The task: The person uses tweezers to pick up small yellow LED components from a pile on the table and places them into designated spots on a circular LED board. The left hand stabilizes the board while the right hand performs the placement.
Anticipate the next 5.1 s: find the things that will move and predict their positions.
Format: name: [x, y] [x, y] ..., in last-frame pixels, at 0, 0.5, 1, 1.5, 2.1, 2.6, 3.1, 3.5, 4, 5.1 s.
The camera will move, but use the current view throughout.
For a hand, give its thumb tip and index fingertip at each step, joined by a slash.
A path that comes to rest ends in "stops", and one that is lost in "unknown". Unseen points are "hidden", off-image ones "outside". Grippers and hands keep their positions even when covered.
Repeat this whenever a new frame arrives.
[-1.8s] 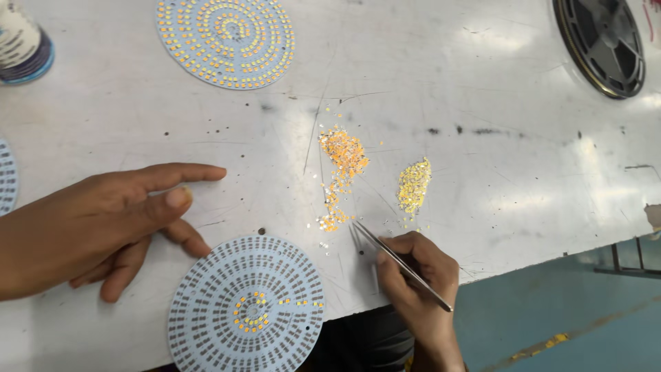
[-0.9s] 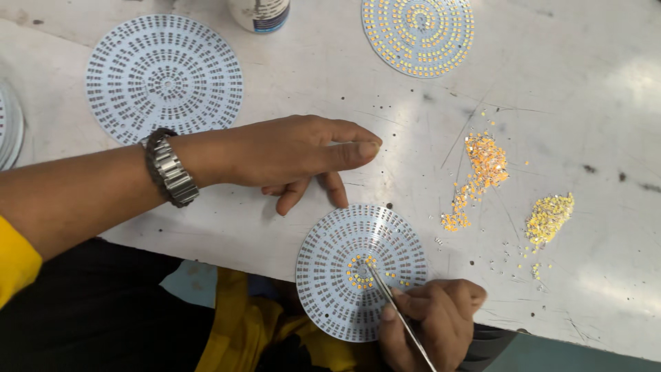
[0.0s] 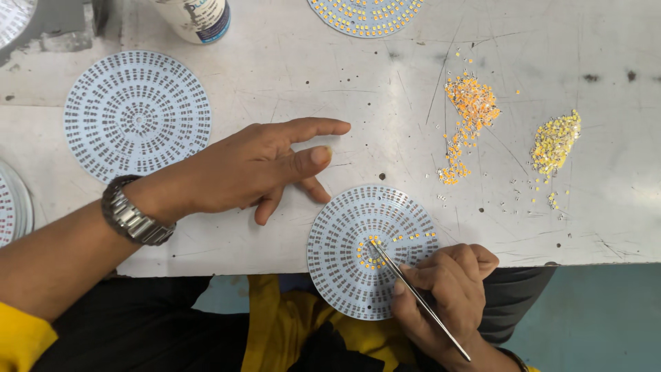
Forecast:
metal tweezers: [420, 300] [419, 296] [540, 331] [495, 258] [603, 269] [580, 267] [501, 273] [426, 284] [426, 284] [437, 278]
partly populated round LED board: [373, 252] [373, 252] [373, 252] [367, 216] [380, 231] stops
left hand: [328, 155]/[348, 132] [334, 153]/[352, 130] [333, 141]/[352, 131] [304, 99]/[329, 89] [270, 106]/[291, 120] [286, 121]/[299, 135] [341, 91]/[342, 96] [340, 118]/[350, 108] [340, 131]/[351, 112] [338, 135]/[350, 112]
right hand: [395, 280]/[411, 277] [393, 280]/[407, 271] [533, 327]/[516, 316] [523, 266]/[500, 265] [583, 244]/[583, 246] [558, 248]/[565, 245] [473, 248]/[484, 249] [404, 264]/[416, 257] [403, 264]/[417, 257] [413, 260]/[425, 256]

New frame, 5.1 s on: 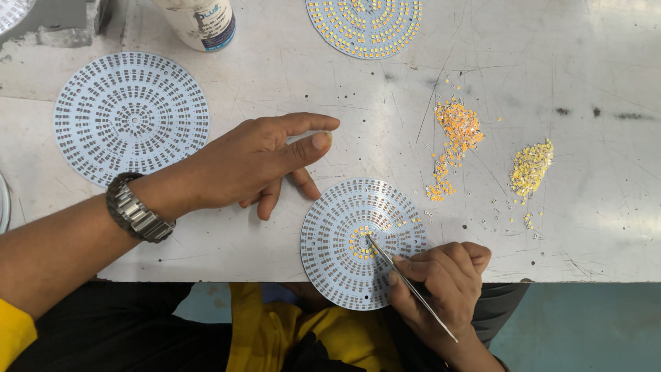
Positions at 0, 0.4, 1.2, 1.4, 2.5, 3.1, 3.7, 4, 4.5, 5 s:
metal tweezers: [413, 289] [410, 288] [531, 293] [550, 301] [420, 283] [419, 278] [567, 281] [537, 264] [536, 262] [441, 281]
left hand: [324, 145]/[335, 124] [324, 144]/[333, 123] [295, 150]/[307, 136] [276, 142]/[284, 137] [333, 129]/[338, 123] [329, 132]/[340, 125] [297, 142]/[296, 140] [285, 140]/[282, 141] [291, 141]/[282, 140] [332, 130]/[334, 125]
right hand: [390, 271]/[402, 267] [387, 271]/[398, 267] [513, 269]/[517, 270] [527, 272]/[531, 272] [393, 266]/[406, 262] [391, 263]/[403, 255] [550, 259]/[553, 258] [518, 246]/[526, 245] [517, 245]/[526, 243] [413, 268]/[423, 260]

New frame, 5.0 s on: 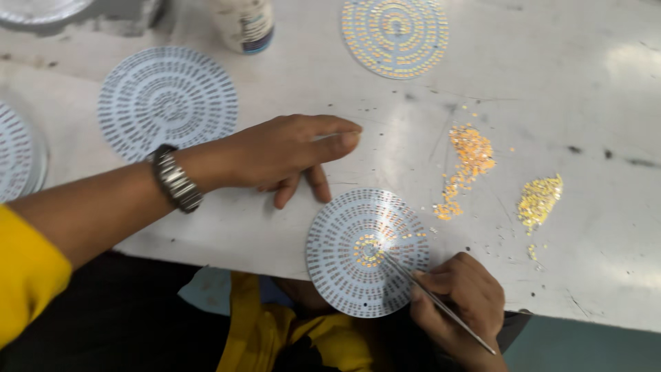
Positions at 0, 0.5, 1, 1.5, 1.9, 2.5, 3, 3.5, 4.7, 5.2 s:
metal tweezers: [439, 303] [435, 274] [431, 276] [581, 312] [552, 299] [548, 302] [552, 302] [553, 307] [445, 247] [441, 244]
left hand: [350, 139]/[351, 137] [355, 142]/[362, 132] [362, 143]/[361, 132] [313, 149]/[316, 144] [303, 148]/[298, 145] [292, 145]/[290, 144] [294, 147]/[292, 145] [329, 150]/[327, 144] [367, 137]/[370, 136] [368, 141]/[367, 133]
right hand: [412, 286]/[423, 279] [407, 272]/[413, 259] [406, 275]/[412, 260] [564, 293]/[566, 287] [530, 283]/[539, 276] [526, 285]/[534, 279] [531, 283]/[538, 278] [531, 284]/[539, 281] [432, 265]/[415, 242] [426, 266]/[408, 240]

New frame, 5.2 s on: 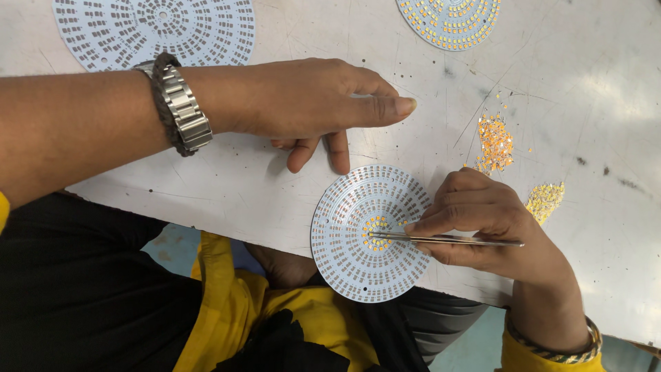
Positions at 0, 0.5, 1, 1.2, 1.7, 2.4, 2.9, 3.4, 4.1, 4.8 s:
metal tweezers: [446, 239] [466, 240] [535, 315] [512, 299] [486, 327] [520, 296] [520, 295] [461, 292] [456, 273] [445, 256]
left hand: [404, 115]/[387, 106] [410, 113]/[392, 108] [385, 102]/[369, 104] [382, 84]/[376, 93] [293, 72]/[312, 88] [284, 88]/[302, 86] [287, 77]/[295, 89] [399, 90]/[385, 93] [419, 130]/[410, 123] [418, 131]/[399, 121]
right hand: [426, 258]/[413, 229] [443, 251]/[441, 223] [540, 319]/[516, 310] [514, 303]/[496, 304] [467, 308]/[473, 303] [505, 278]/[510, 273] [505, 276]/[512, 271] [439, 270]/[450, 266] [428, 283]/[423, 256] [419, 268]/[414, 244]

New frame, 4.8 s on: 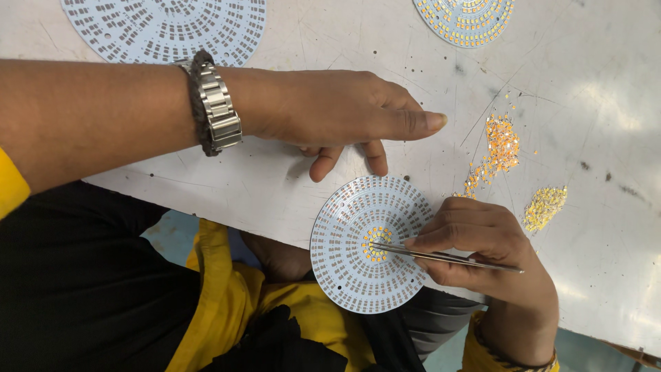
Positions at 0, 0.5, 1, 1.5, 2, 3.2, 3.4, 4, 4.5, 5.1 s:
metal tweezers: [446, 257] [552, 313] [471, 337] [471, 310] [494, 251] [539, 273] [509, 277] [531, 328] [463, 310] [537, 321]
partly populated round LED board: [375, 244] [375, 244] [375, 244] [382, 256] [389, 206] [358, 193] [364, 196] [375, 209] stops
left hand: [429, 128]/[405, 119] [413, 129]/[397, 126] [409, 140]/[384, 107] [231, 345]/[247, 231] [308, 201]/[320, 109] [372, 106]/[327, 61] [383, 111]/[346, 51] [363, 112]/[358, 48] [358, 115]/[361, 74] [283, 69]/[296, 63]
right hand: [419, 269]/[415, 244] [538, 303]/[525, 290] [493, 352]/[474, 360] [492, 319]/[479, 320] [514, 270]/[499, 281] [564, 295]/[544, 288] [539, 298]/[513, 296] [523, 320]/[513, 304] [445, 292]/[451, 282] [533, 297]/[538, 294]

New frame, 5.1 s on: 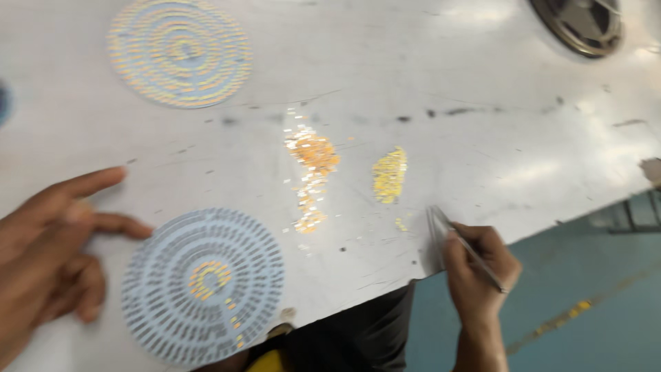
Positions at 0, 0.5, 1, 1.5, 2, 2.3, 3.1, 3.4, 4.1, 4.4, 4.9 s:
metal tweezers: [470, 251] [429, 275] [427, 271] [425, 269] [358, 320] [326, 328] [434, 263] [420, 262] [423, 269] [422, 265] [335, 313]
small yellow LED chip: hidden hidden [376, 232] [376, 229] [296, 284] [272, 281] [237, 308] [237, 308] [237, 308] [237, 308] hidden
small yellow LED chip: hidden hidden hidden hidden hidden hidden hidden hidden [376, 227] [377, 227] [269, 284]
left hand: [82, 198]/[113, 177] [70, 209]/[92, 189] [87, 197]/[98, 183] [92, 204]/[108, 188] [152, 201]/[168, 163] [151, 202]/[166, 161] [109, 217]/[128, 188] [104, 209]/[120, 186] [106, 210]/[121, 187] [112, 211]/[127, 182] [157, 197]/[168, 159]
right hand: [454, 232]/[458, 227] [411, 258]/[415, 257] [406, 258]/[411, 251] [405, 258]/[410, 251] [333, 308]/[339, 299] [300, 310]/[312, 304] [416, 247]/[419, 243] [400, 249]/[408, 243] [402, 257]/[408, 251] [404, 257]/[410, 245] [307, 305]/[313, 293]

